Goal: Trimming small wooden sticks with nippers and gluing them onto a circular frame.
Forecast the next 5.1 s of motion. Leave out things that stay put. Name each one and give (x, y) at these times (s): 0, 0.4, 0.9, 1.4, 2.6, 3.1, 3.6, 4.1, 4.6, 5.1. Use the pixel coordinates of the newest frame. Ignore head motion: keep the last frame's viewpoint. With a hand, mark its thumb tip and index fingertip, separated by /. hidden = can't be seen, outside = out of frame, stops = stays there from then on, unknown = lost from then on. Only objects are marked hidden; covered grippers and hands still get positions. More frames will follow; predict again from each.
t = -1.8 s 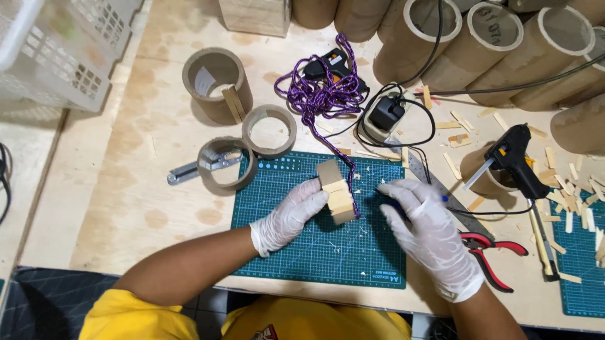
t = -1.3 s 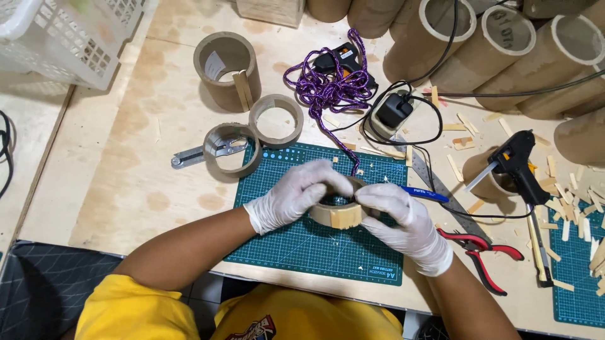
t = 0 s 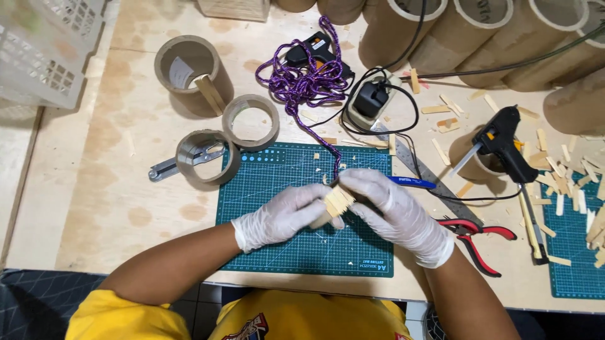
cardboard ring with glued wooden sticks: (334, 205) (318, 178) (312, 182) (305, 175) stops
blue-handled nippers: (399, 185) (399, 185) (399, 185) (399, 185) (388, 199) (446, 217) (427, 200) (397, 209) (399, 207) (370, 215)
small flat wooden stick: hidden hidden hidden hidden hidden (385, 191) (371, 197) (354, 205) (364, 207) (344, 179)
left hand: (326, 207)/(345, 206) (305, 179)/(318, 185) (329, 212)/(333, 204) (348, 213)/(380, 200) (399, 150)/(398, 158) (370, 185)/(380, 178) (354, 211)/(363, 187) (356, 201)/(355, 203) (363, 211)/(369, 203) (340, 179)/(345, 160)
right hand: (348, 205)/(338, 179) (457, 192)/(458, 187) (544, 232)/(538, 223) (499, 244)/(499, 230) (396, 220)/(390, 185) (423, 224)/(423, 208) (384, 200)/(392, 192) (368, 211)/(371, 196) (369, 210)/(372, 204) (355, 216)/(350, 197)

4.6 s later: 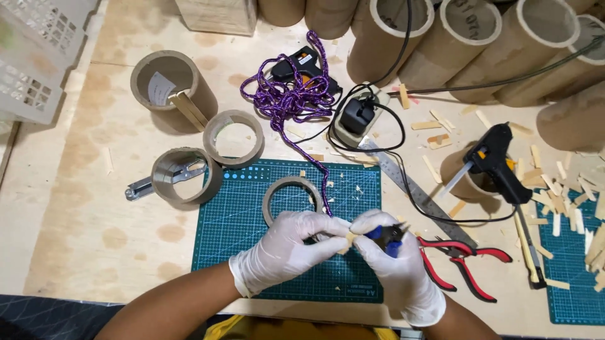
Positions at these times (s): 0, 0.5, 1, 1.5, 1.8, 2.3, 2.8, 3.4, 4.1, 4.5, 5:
blue-handled nippers: (388, 237) (358, 242) (356, 245) (355, 241) (356, 242) (355, 245) (355, 245) (357, 245) (358, 243) (353, 250) (353, 262)
small flat wooden stick: (350, 237) (328, 207) (329, 210) (330, 212) (329, 213) (328, 215) (327, 216) (329, 218) (327, 216) (328, 216) (318, 206)
left hand: (347, 243)/(354, 234) (323, 207)/(329, 186) (323, 212)/(329, 189) (324, 212)/(333, 193) (323, 213)/(330, 196) (323, 214)/(331, 200) (322, 214)/(329, 202) (322, 217)/(330, 205) (322, 215)/(329, 202) (331, 223)/(335, 203) (316, 207)/(324, 178)
right hand: (355, 240)/(358, 233) (342, 244)/(338, 223) (341, 248)/(337, 225) (340, 243)/(336, 234) (340, 248)/(339, 228) (339, 250)/(336, 230) (338, 250)/(335, 235) (339, 248)/(343, 243) (336, 244)/(349, 238) (335, 252)/(336, 264) (341, 268)/(325, 257)

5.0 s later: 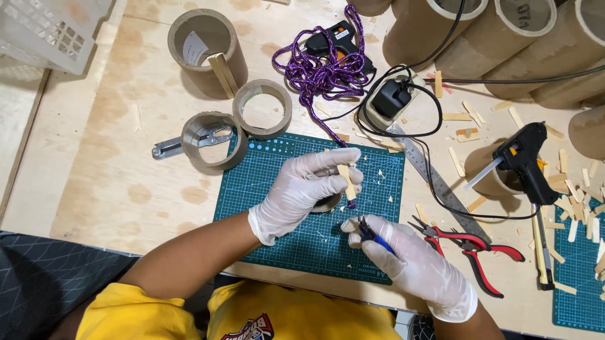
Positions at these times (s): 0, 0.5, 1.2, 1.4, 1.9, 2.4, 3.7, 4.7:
blue-handled nippers: (376, 238) (378, 243) (379, 243) (378, 240) (374, 229) (380, 227) (399, 216) (396, 223)
small flat wooden stick: (347, 181) (358, 209) (360, 212) (359, 210) (361, 205) (357, 198) (362, 201) (364, 205)
left hand: (345, 182)/(356, 154) (358, 208)/(376, 186) (360, 213)/(379, 193) (360, 210)/(377, 193) (364, 211)/(374, 183) (359, 202)/(366, 173) (366, 202)/(370, 179) (369, 205)/(374, 196)
right hand: (365, 242)/(346, 231) (361, 246)/(351, 235) (357, 253)/(357, 235) (351, 248)/(369, 249) (353, 230)/(367, 226) (366, 230)/(376, 228) (370, 216)/(371, 210) (373, 217)/(373, 214)

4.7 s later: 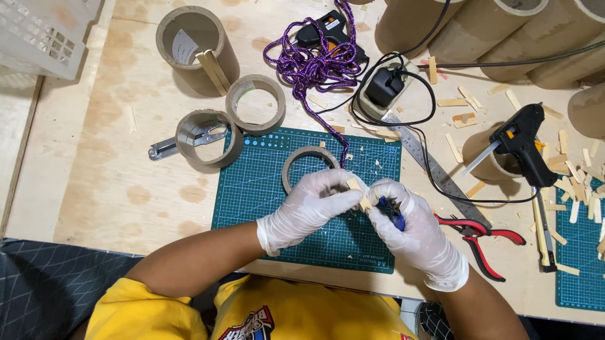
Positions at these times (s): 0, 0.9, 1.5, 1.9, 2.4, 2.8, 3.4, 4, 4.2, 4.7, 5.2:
blue-handled nippers: (392, 212) (396, 215) (384, 211) (372, 222) (368, 222) (368, 224) (367, 225) (366, 227) (366, 225) (366, 224) (369, 220)
small flat wooden stick: (359, 195) (360, 196) (349, 180) (339, 180) (343, 188) stops
left hand: (365, 195)/(369, 185) (363, 201)/(370, 200) (350, 184)/(353, 185) (343, 173)/(345, 189) (343, 186)/(340, 196) (342, 189)/(336, 201) (342, 190)/(336, 201) (350, 182)/(338, 201) (349, 182)/(338, 199) (345, 185)/(344, 199) (343, 185)/(338, 196)
right hand: (369, 207)/(369, 204) (370, 210)/(372, 206) (363, 213)/(358, 210) (359, 226)/(351, 215) (352, 229)/(348, 220) (351, 228)/(344, 224) (350, 230)/(347, 228) (352, 237)/(341, 224) (351, 234)/(340, 219) (353, 232)/(341, 215) (350, 229)/(353, 228)

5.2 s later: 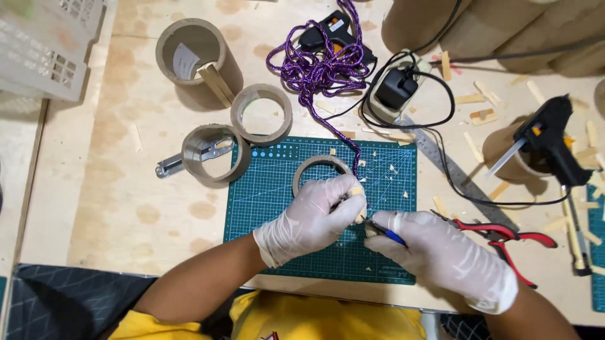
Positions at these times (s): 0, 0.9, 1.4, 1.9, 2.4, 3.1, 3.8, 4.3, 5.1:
blue-handled nippers: (388, 232) (391, 231) (393, 234) (394, 234) (395, 234) (388, 226) (392, 225) (390, 221) (387, 214)
right hand: (367, 243)/(370, 241) (374, 245)/(374, 226) (382, 244)/(368, 231) (380, 247)/(373, 228) (380, 246)/(378, 234) (371, 229)/(386, 230) (376, 230)/(375, 215) (369, 229)/(373, 213) (367, 224)/(387, 214)

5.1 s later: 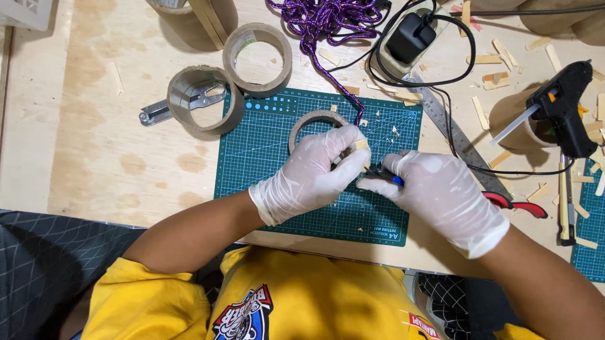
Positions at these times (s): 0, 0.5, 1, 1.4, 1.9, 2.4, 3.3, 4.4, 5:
blue-handled nippers: (386, 175) (384, 170) (423, 176) (425, 176) (431, 169) (412, 177) (406, 187) (394, 175) (450, 234)
small flat wooden stick: (363, 155) (360, 150) (371, 153) (375, 162) (378, 167) (379, 163) (382, 168) (369, 157) (446, 141)
left hand: (365, 150)/(364, 161) (361, 142)/(362, 154) (371, 151)/(380, 156) (377, 164)/(387, 151) (377, 170)/(383, 159) (376, 167)/(384, 150) (376, 172)/(382, 149) (369, 160)/(377, 144) (453, 152)/(463, 137)
right hand: (365, 184)/(385, 175) (369, 176)/(381, 170) (387, 177)/(383, 166) (390, 177)/(390, 166) (392, 172)/(392, 169) (392, 177)/(385, 160) (386, 190)/(390, 174) (379, 176)/(390, 173) (428, 245)/(422, 216)

